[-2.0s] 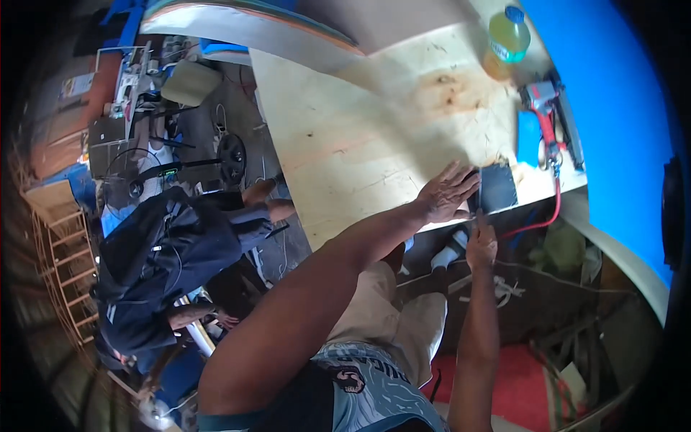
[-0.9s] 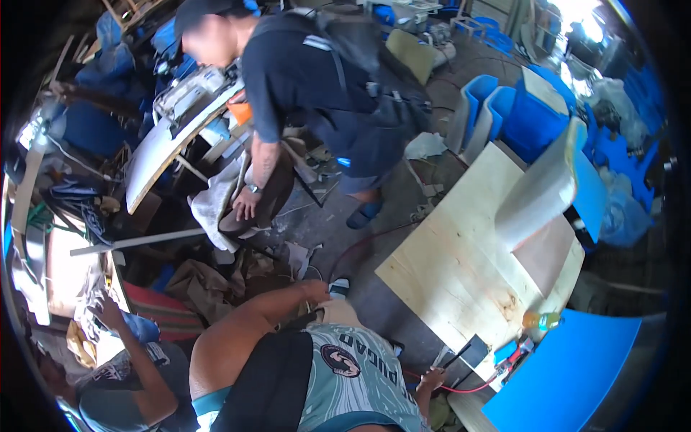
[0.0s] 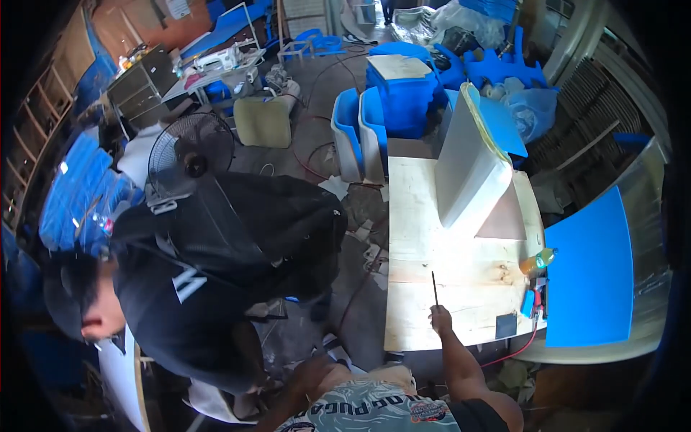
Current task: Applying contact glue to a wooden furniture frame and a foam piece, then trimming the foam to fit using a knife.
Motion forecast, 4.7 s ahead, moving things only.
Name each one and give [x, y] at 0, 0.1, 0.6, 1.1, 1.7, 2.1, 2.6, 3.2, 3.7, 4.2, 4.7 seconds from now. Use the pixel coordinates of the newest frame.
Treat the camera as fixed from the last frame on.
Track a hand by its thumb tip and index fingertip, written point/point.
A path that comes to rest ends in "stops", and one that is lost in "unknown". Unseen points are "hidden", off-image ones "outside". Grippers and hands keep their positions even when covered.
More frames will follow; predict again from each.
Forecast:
serrated knife with taped handle: [435, 297] [431, 300] [428, 321] [420, 305] [427, 300] [407, 269] [410, 256] [380, 208] [367, 204] [363, 189] [378, 176]
curved wooden chair frame with blue foam lining: [376, 135] [376, 135] [376, 135] [376, 135] [376, 135] [376, 135] [376, 135] [374, 126] [378, 129] [383, 129] [389, 114]
left hand: [330, 365]/[328, 356] [334, 349]/[335, 337] [414, 260]/[415, 241] [319, 237]/[310, 234] [329, 202]/[324, 202] [338, 160]/[338, 155] [360, 133]/[372, 121] [357, 140]/[359, 140] [356, 126]/[364, 128] [365, 127]/[367, 131] [384, 104]/[389, 108]
right hand: [431, 307]/[430, 308] [426, 309]/[425, 310] [421, 328]/[419, 332] [415, 310]/[409, 317] [421, 301]/[416, 309] [399, 270]/[392, 278] [402, 254]/[396, 264] [373, 203]/[367, 213] [358, 197]/[351, 206] [354, 181]/[348, 190] [371, 171]/[365, 177]

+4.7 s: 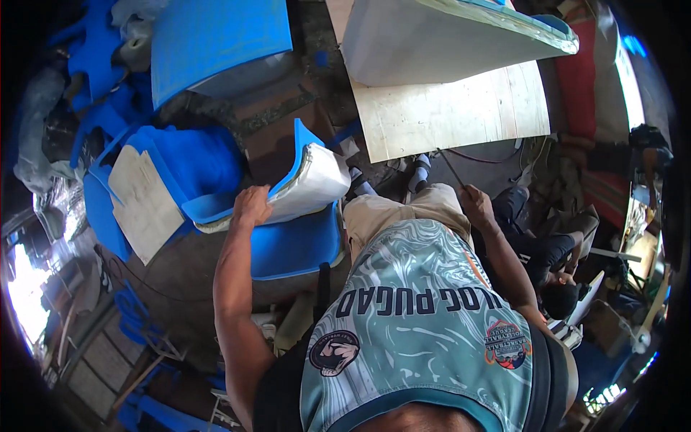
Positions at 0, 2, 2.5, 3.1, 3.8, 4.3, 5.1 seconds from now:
serrated knife with taped handle: [457, 177] [429, 151] [489, 152] [520, 130] [550, 124] [564, 115] [531, 71]
curved wooden chair frame with blue foam lining: [275, 186] [360, 240] [465, 217] [562, 195] [596, 172] [600, 128] [598, 75]
left hand: [269, 204]/[267, 190] outside [542, 368]/[504, 424] unknown
right hand: [460, 190]/[463, 194] [433, 207]/[421, 175] [491, 168]/[477, 175] [523, 142]/[516, 151] [556, 137]/[549, 143] [567, 116]/[558, 115] [533, 78]/[529, 83]

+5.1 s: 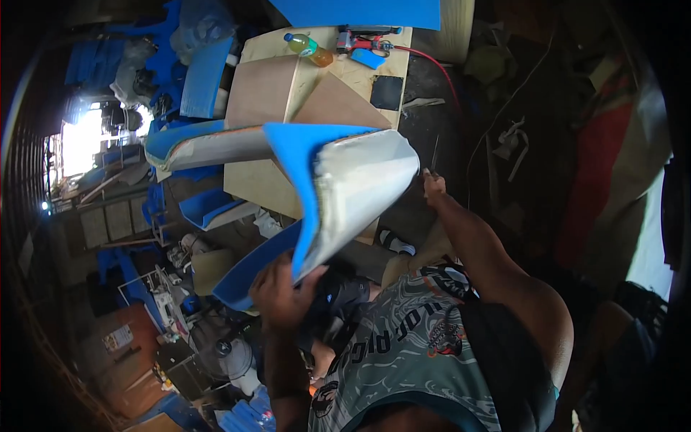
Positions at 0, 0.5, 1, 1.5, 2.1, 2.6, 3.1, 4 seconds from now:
serrated knife with taped handle: [434, 160] [456, 151] hidden hidden [411, 53] [440, 88] [459, 85] [422, 83]
curved wooden chair frame with blue foam lining: [329, 189] [345, 195] [348, 194] [353, 156] [325, 179] [317, 185] [322, 177] [322, 154]
left hand: [323, 272]/[295, 256] [294, 269]/[280, 244] [288, 273]/[284, 263] [279, 290]/[268, 286] [314, 286]/[296, 266] [314, 281]/[290, 263] [315, 287]/[283, 265] [294, 154]/[311, 159]
right hand: [423, 171]/[422, 176] [447, 167]/[445, 166] [417, 135]/[409, 119] [381, 79]/[370, 67] [405, 74]/[400, 74] [435, 102]/[437, 108] [468, 98]/[467, 103] [433, 82]/[431, 86]

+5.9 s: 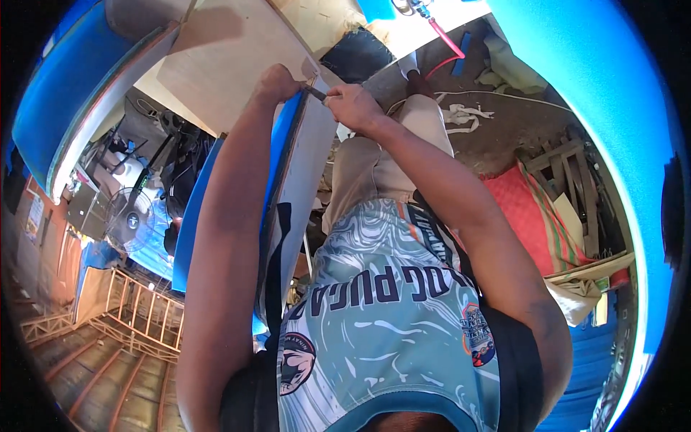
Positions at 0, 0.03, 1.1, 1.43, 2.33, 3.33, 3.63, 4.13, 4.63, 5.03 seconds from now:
serrated knife with taped handle: [322, 96] [324, 96] [321, 113] [331, 117] [310, 125] [316, 160] [306, 156] [318, 185] [308, 199] [300, 206]
curved wooden chair frame with blue foam lining: [268, 178] [270, 177] [271, 177] [266, 180] [263, 181] [265, 186] [270, 182] [261, 197] [261, 205] [256, 203]
left hand: [301, 90]/[286, 90] [301, 89]/[287, 88] [289, 85]/[280, 84] [301, 97]/[281, 108] [291, 97]/[284, 100] [283, 129]/[272, 132] [286, 126]/[276, 128] [279, 169]/[256, 173] [268, 175]/[257, 175] [269, 173]/[259, 171]
right hand: [328, 99]/[330, 95] [328, 98]/[330, 94] [328, 113]/[322, 112] [341, 126]/[338, 120] [312, 124]/[310, 121] [329, 163]/[325, 154] [316, 154]/[315, 151] [342, 191]/[337, 183] [328, 200]/[327, 193] [315, 207]/[314, 199]

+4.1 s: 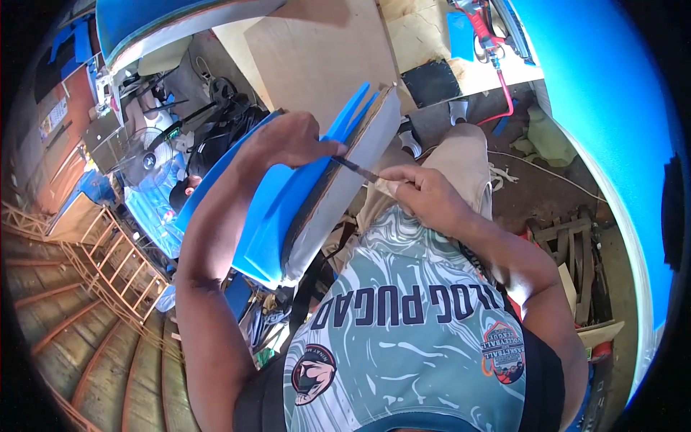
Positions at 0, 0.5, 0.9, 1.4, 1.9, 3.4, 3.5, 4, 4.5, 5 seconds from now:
serrated knife with taped handle: [367, 175] [354, 184] [346, 188] [385, 170] [365, 183] [335, 203] [329, 202] [313, 203] [321, 183] [340, 176]
curved wooden chair frame with blue foam lining: [302, 171] [300, 178] [296, 175] [313, 174] [289, 192] [278, 194] [278, 193] [276, 187] [282, 184] [285, 180]
left hand: [333, 149]/[306, 146] [321, 151]/[307, 149] [323, 148]/[311, 145] [302, 123]/[302, 137] [300, 231]/[284, 175] [269, 188]/[265, 180] [269, 186]/[266, 178] [266, 176]/[261, 171] [276, 159]/[270, 150] [284, 166]/[272, 167]
right hand: [390, 187]/[384, 181] [376, 191]/[373, 186] [363, 191]/[360, 187] [415, 181]/[400, 169] [398, 192]/[384, 183] [365, 207]/[351, 200] [363, 208]/[347, 200] [339, 205]/[323, 192] [341, 180]/[327, 172] [368, 175]/[352, 163]

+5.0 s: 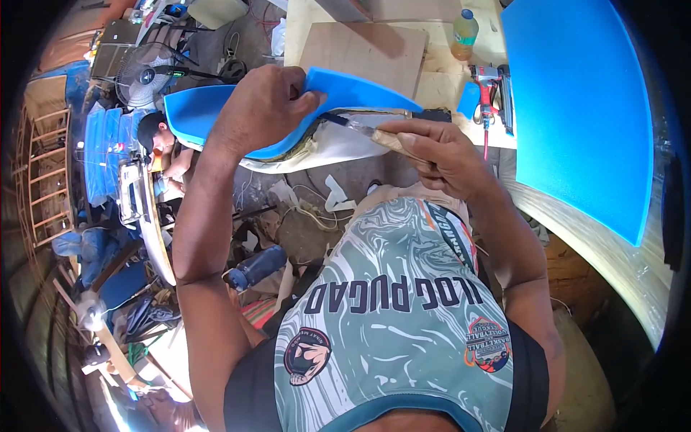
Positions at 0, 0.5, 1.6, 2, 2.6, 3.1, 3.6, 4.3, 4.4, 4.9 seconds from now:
serrated knife with taped handle: [365, 131] [359, 127] [434, 164] [431, 194] [467, 197] [441, 182] [449, 189] [473, 219] [470, 219] [451, 211]
curved wooden chair frame with blue foam lining: [302, 113] [302, 113] [347, 126] [360, 139] [415, 135] [419, 135] [427, 131] [453, 164] [452, 166] [462, 162]
left hand: [315, 96]/[297, 96] [319, 94]/[300, 97] [438, 108]/[415, 91] [431, 146]/[420, 124] [505, 139]/[493, 127] [514, 119]/[498, 102] [483, 136]/[477, 117] [540, 188]/[536, 175] [541, 193]/[538, 180] [560, 202]/[555, 186]
right hand: [401, 134]/[379, 128] [396, 129]/[375, 124] [457, 209]/[454, 182] [439, 232]/[446, 205] [462, 230]/[470, 213] [432, 211]/[441, 198] [428, 215]/[444, 202] [453, 235]/[465, 224] [448, 235]/[462, 225] [426, 229]/[440, 219]

